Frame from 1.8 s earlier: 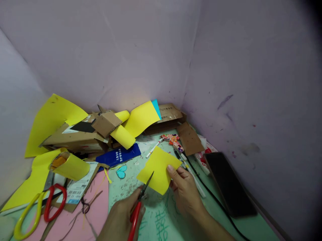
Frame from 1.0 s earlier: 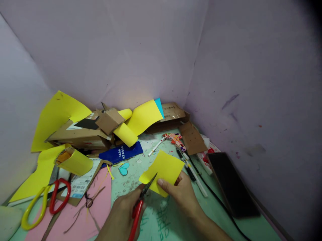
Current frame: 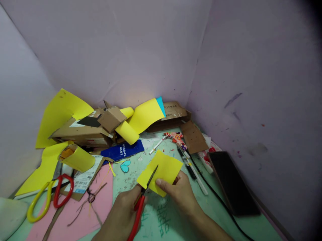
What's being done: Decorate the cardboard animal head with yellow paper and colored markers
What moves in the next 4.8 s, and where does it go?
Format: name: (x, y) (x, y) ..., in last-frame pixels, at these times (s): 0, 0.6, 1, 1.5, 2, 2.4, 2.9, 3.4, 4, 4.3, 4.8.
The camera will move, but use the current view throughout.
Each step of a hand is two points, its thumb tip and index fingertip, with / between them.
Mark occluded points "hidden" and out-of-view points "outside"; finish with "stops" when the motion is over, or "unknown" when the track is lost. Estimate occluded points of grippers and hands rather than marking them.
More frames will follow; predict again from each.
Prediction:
small scissors with red and yellow handles: (143, 195) (140, 196) (141, 198) (137, 195) (125, 180) stops
yellow paper piece: (161, 172) (158, 177) (158, 182) (167, 172) (154, 196) (147, 193) (147, 195) (148, 200) (147, 178) (152, 191) (152, 183)
left hand: (146, 195)/(144, 206) (144, 195)/(139, 208) (146, 197)/(150, 204) (138, 195)/(140, 194) (139, 185)/(137, 180) (146, 192)/(148, 179) (141, 192)/(141, 188) (142, 195)/(144, 196) (150, 185)/(143, 197) (150, 195)/(144, 201) (151, 187)/(142, 201)
right hand: (155, 181)/(157, 170) (159, 180)/(160, 168) (158, 180)/(162, 172) (167, 167)/(172, 161) (152, 191)/(155, 175) (150, 186)/(151, 182) (157, 179)/(153, 181) (151, 187)/(149, 192) (156, 174)/(155, 177) (148, 185)/(149, 189) (154, 176)/(153, 183)

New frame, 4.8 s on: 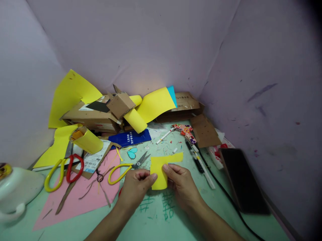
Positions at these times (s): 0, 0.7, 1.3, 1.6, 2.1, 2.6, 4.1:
yellow paper piece: (160, 171) (161, 173) (157, 172) (153, 201) (157, 179) (157, 178) (154, 182)
left hand: (159, 175)/(149, 186) (159, 176)/(147, 187) (154, 178)/(149, 184) (143, 200)/(140, 203) (151, 181)/(145, 186) (154, 187)/(151, 190) (150, 174)/(145, 188)
right hand: (163, 165)/(160, 171) (163, 166)/(163, 172) (179, 155)/(175, 153) (169, 180)/(161, 176) (157, 180)/(160, 179) (160, 180)/(162, 182) (156, 177)/(155, 179)

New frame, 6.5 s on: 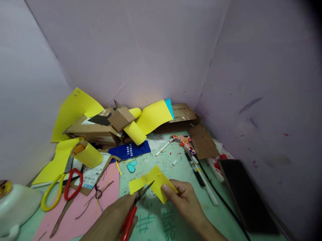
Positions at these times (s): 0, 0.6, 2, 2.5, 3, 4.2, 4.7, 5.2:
small scissors with red and yellow handles: hidden (134, 209) (137, 197) (126, 192) (125, 185) (107, 179) stops
yellow paper piece: (159, 183) (159, 189) (159, 188) (158, 192) (163, 183) (157, 183) (108, 160) (114, 155)
right hand: (162, 185)/(167, 200) (160, 189)/(168, 205) (159, 186)/(159, 199) (159, 188)/(160, 201) (162, 179)/(163, 194) (155, 185)/(157, 193) (123, 120)/(131, 106) (123, 122)/(128, 111)

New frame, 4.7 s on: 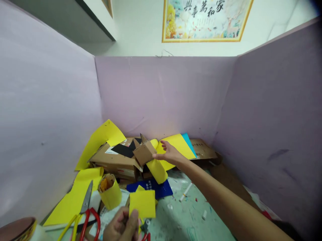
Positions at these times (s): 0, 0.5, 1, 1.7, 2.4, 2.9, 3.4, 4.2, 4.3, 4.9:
yellow paper piece: (143, 204) (155, 200) (169, 195) (182, 191) (182, 192) (181, 189) (166, 193) (183, 165) (184, 163) (187, 163)
cardboard animal with yellow body: (145, 154) (148, 155) (181, 179) (181, 176) (180, 176) (179, 172) (178, 163) (200, 154) stops
right hand: (154, 156)/(158, 140) (150, 156)/(153, 143) (184, 197)/(188, 167) (184, 206)/(188, 174) (184, 201)/(189, 174) (182, 194)/(186, 167) (180, 172)/(178, 153) (191, 160)/(185, 160) (189, 160)/(183, 159) (190, 159)/(182, 163)

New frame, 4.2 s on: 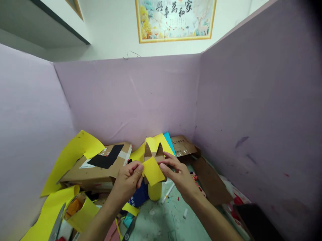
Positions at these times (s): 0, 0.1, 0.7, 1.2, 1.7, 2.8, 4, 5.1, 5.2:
yellow paper piece: (153, 171) (153, 169) (157, 169) (158, 170) (156, 168) (146, 169) (159, 157) (162, 169) (163, 172)
cardboard animal with yellow body: (155, 163) (155, 163) (155, 163) (155, 163) (155, 163) (155, 163) (152, 174) (153, 180) (152, 182)
left hand: (146, 163)/(141, 177) (149, 163)/(145, 176) (154, 164)/(153, 174) (155, 165)/(155, 166) (158, 166)/(162, 169) (137, 155)/(137, 161) (144, 160)/(144, 160) (150, 165)/(149, 160) (150, 164)/(149, 160)
right hand: (160, 165)/(157, 165) (158, 165)/(155, 164) (160, 164)/(154, 169) (159, 168)/(155, 169) (158, 169)/(154, 171) (162, 159)/(160, 164) (168, 153)/(167, 155) (172, 175)/(161, 177) (177, 178)/(166, 178)

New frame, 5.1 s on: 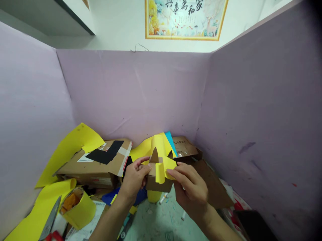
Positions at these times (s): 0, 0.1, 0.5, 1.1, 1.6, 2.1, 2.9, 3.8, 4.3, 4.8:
yellow paper piece: (165, 169) (165, 172) (165, 176) (159, 177) (156, 175) (153, 177) (165, 185) (166, 183) (163, 169) (161, 168)
cardboard animal with yellow body: (157, 180) (156, 183) (157, 181) (162, 169) (159, 169) (158, 168) (169, 164) (166, 167) (159, 179) (160, 178)
left hand: (152, 164)/(150, 159) (152, 163)/(150, 159) (153, 164)/(150, 160) (148, 162)/(150, 162) (151, 164)/(150, 165) (152, 165)/(148, 165) (155, 170)/(148, 167) (151, 165)/(149, 164) (149, 156)/(148, 157) (150, 156)/(148, 157)
right hand: (175, 177)/(164, 177) (180, 179)/(169, 179) (181, 184)/(167, 181) (169, 190)/(156, 178) (165, 185)/(154, 176) (162, 185)/(150, 177) (173, 173)/(178, 167) (172, 171)/(173, 165) (168, 156)/(166, 158) (171, 158)/(169, 161)

